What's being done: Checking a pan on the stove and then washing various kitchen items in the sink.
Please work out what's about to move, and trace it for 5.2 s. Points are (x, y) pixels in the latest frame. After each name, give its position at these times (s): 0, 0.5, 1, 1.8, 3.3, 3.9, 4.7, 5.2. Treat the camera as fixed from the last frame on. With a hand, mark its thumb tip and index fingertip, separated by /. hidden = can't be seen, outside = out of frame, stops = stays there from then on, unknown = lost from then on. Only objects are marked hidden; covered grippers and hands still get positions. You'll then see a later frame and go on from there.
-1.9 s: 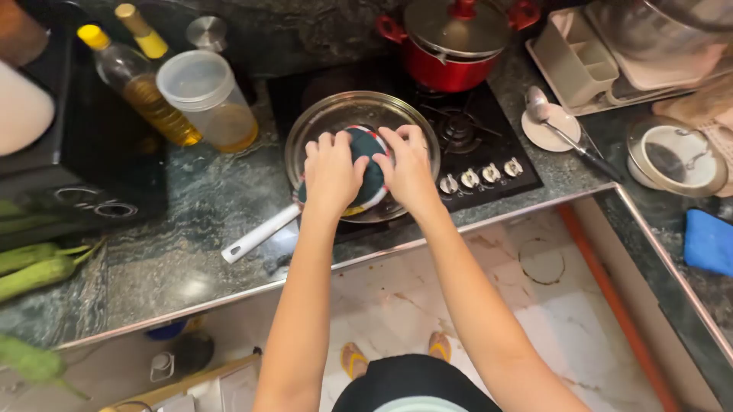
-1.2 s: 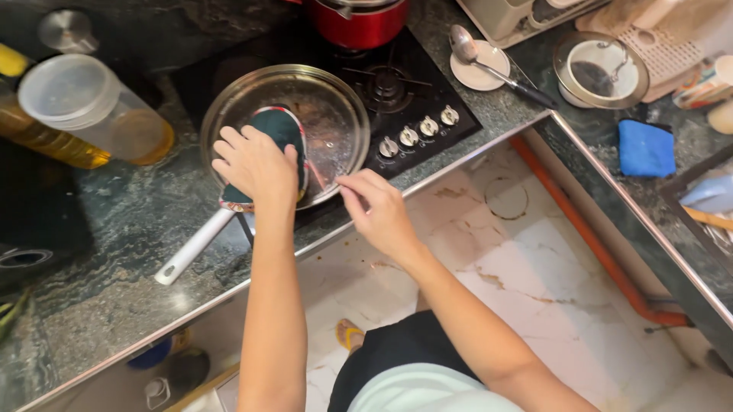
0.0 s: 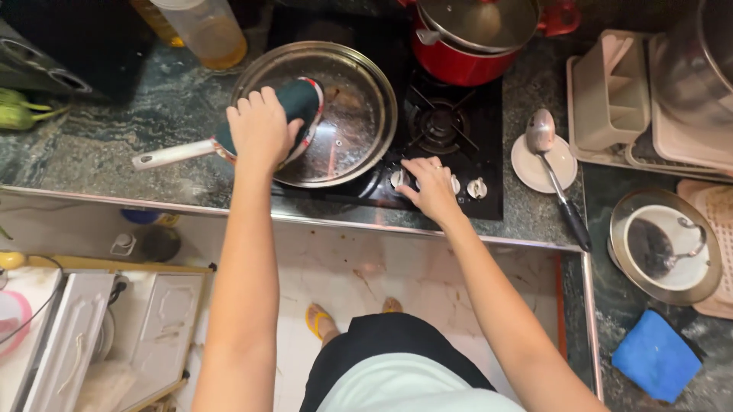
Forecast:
green floral pot holder: (278, 120) (281, 120) (281, 121) (289, 124) (419, 260) (434, 279) (412, 268) (378, 283)
left hand: (298, 126)/(268, 98) (298, 125)/(269, 103) (300, 125)/(270, 103) (296, 130)/(273, 105) (421, 266)/(406, 254) (433, 266)/(428, 260) (395, 275)/(394, 263) (355, 285)/(337, 264)
right hand: (401, 189)/(401, 163) (396, 188)/(400, 170) (396, 186)/(402, 170) (383, 159)/(391, 169) (429, 273)/(447, 236) (448, 267)/(432, 270) (448, 262)/(432, 259) (417, 260)/(397, 266)

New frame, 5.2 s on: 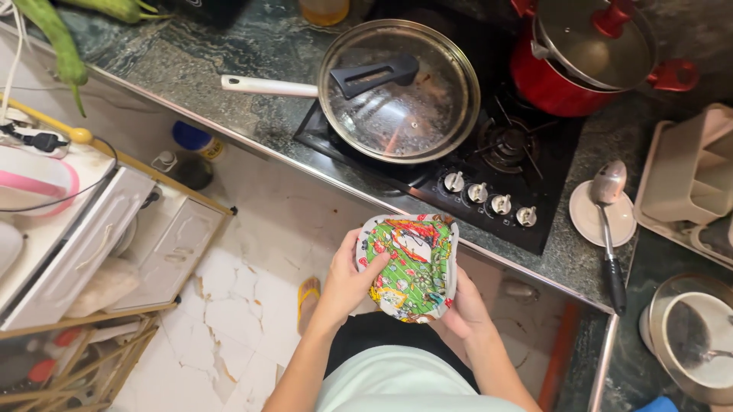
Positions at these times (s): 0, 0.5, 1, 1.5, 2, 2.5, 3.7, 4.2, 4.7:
green floral pot holder: (408, 265) (345, 241) (305, 236) (304, 243) (306, 248) (300, 250) (267, 234) (166, 265) (70, 262)
left hand: (392, 257)/(378, 234) (306, 222)/(306, 203) (260, 213)/(278, 204) (256, 218)/(275, 211) (271, 232)/(284, 211) (281, 233)/(299, 222) (236, 237)/(237, 218) (133, 284)/(121, 272) outside
right hand: (450, 259)/(428, 258) (394, 231)/(371, 226) (350, 247)/(333, 243) (342, 256)/(331, 250) (339, 258)/(327, 252) (300, 252)/(321, 246) (286, 255)/(300, 233) (188, 256)/(192, 246) (57, 239)/(68, 243)

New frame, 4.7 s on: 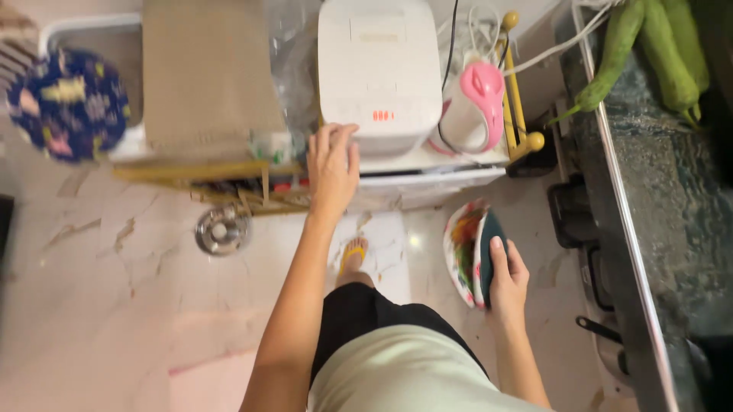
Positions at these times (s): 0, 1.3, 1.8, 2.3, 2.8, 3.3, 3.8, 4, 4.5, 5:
green floral pot holder: (476, 254) (430, 183) (437, 183) (436, 180) (473, 228) (528, 388) outside outside outside outside
white rice cooker lid: (377, 51) outside (383, 44) (380, 59) stops
left hand: (356, 146)/(359, 129) outside (360, 95)/(357, 66) (366, 128)/(354, 102) (479, 220)/(473, 196) (544, 381)/(553, 360) outside outside outside outside
right hand: (496, 238)/(490, 241) (447, 169)/(443, 169) (456, 164)/(450, 168) (470, 170)/(464, 167) (510, 260)/(499, 248) outside/(538, 392) outside outside outside outside

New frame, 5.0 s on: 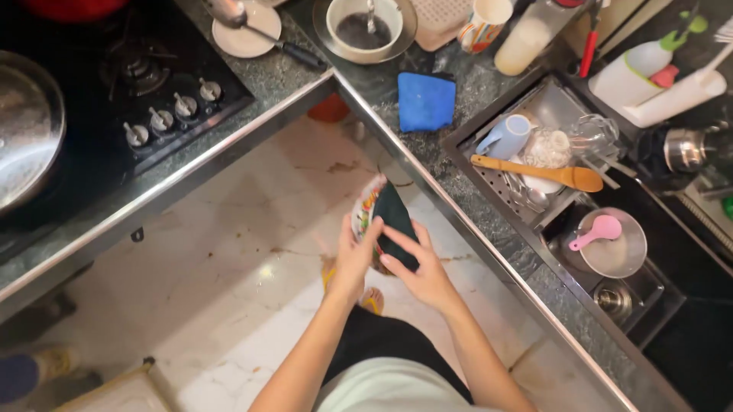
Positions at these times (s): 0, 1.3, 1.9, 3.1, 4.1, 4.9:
green floral pot holder: (386, 223) (211, 258) outside hidden hidden hidden
left hand: (391, 212)/(360, 207) (207, 258)/(203, 262) outside (409, 317)/(419, 297) (718, 273)/(732, 275) (697, 295)/(709, 288)
right hand: (383, 262)/(384, 228) (249, 279)/(226, 269) outside (479, 373)/(500, 355) outside outside

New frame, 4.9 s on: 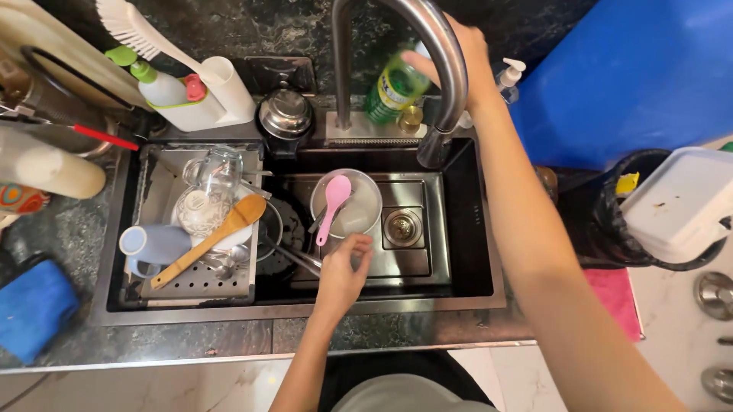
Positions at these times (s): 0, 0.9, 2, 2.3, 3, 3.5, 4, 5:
green dish soap bottle: (397, 87) (408, 258) (391, 241) (390, 236) (400, 240) (388, 244) (406, 231) (394, 247)
small white bottle cap: (425, 49) (451, 256) (418, 236) (448, 225) (525, 257) (519, 260) stops
green sponge with steel scourer: (525, 191) (525, 191) (525, 191) (525, 191) (525, 191) (512, 189) (543, 255) (516, 205)
left hand: (368, 257)/(370, 243) (424, 286)/(422, 237) (398, 274)/(386, 227) (395, 269)/(380, 227) (430, 266)/(420, 219) (414, 268)/(401, 222) (431, 249)/(430, 207) (416, 260)/(403, 221)
right hand: (407, 57)/(416, 18) (449, 258)/(441, 245) (416, 247)/(409, 229) (445, 237)/(447, 215) (510, 238)/(533, 217) (502, 202)/(533, 189) (527, 259)/(566, 245) (508, 202)/(538, 183)

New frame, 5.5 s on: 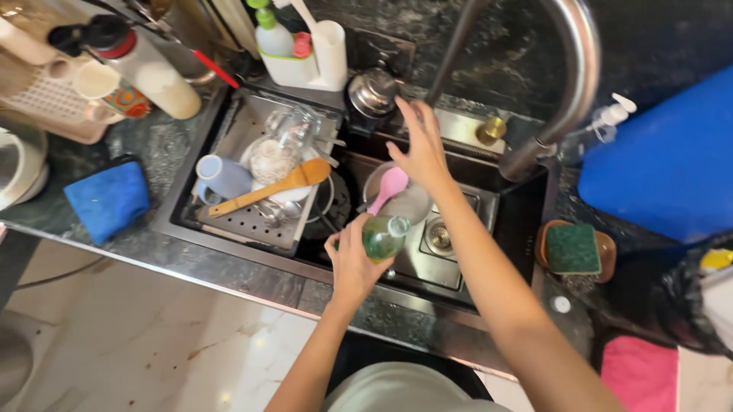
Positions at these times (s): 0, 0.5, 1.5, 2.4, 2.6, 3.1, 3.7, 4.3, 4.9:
green dish soap bottle: (376, 240) (350, 235) (343, 222) (380, 147) (405, 138) (403, 146) (387, 177) (390, 184) (441, 146)
small steel bowl: (372, 92) (367, 91) (366, 92) (443, 230) (445, 229) (440, 232) (443, 228) (456, 167) (514, 296)
left hand: (394, 252)/(372, 215) (370, 250)/(345, 209) (364, 234)/(336, 194) (423, 167)/(442, 169) (441, 172)/(460, 180) (443, 174)/(456, 186) (406, 177)/(427, 169) (421, 183)/(380, 158) (466, 153)/(439, 116)
right hand: (389, 145)/(397, 97) (368, 118)/(365, 68) (367, 117)/(361, 71) (483, 214)/(442, 210) (481, 213)/(444, 210) (474, 212)/(439, 212) (481, 205)/(444, 209) (494, 155)/(460, 161) (549, 293)/(543, 294)

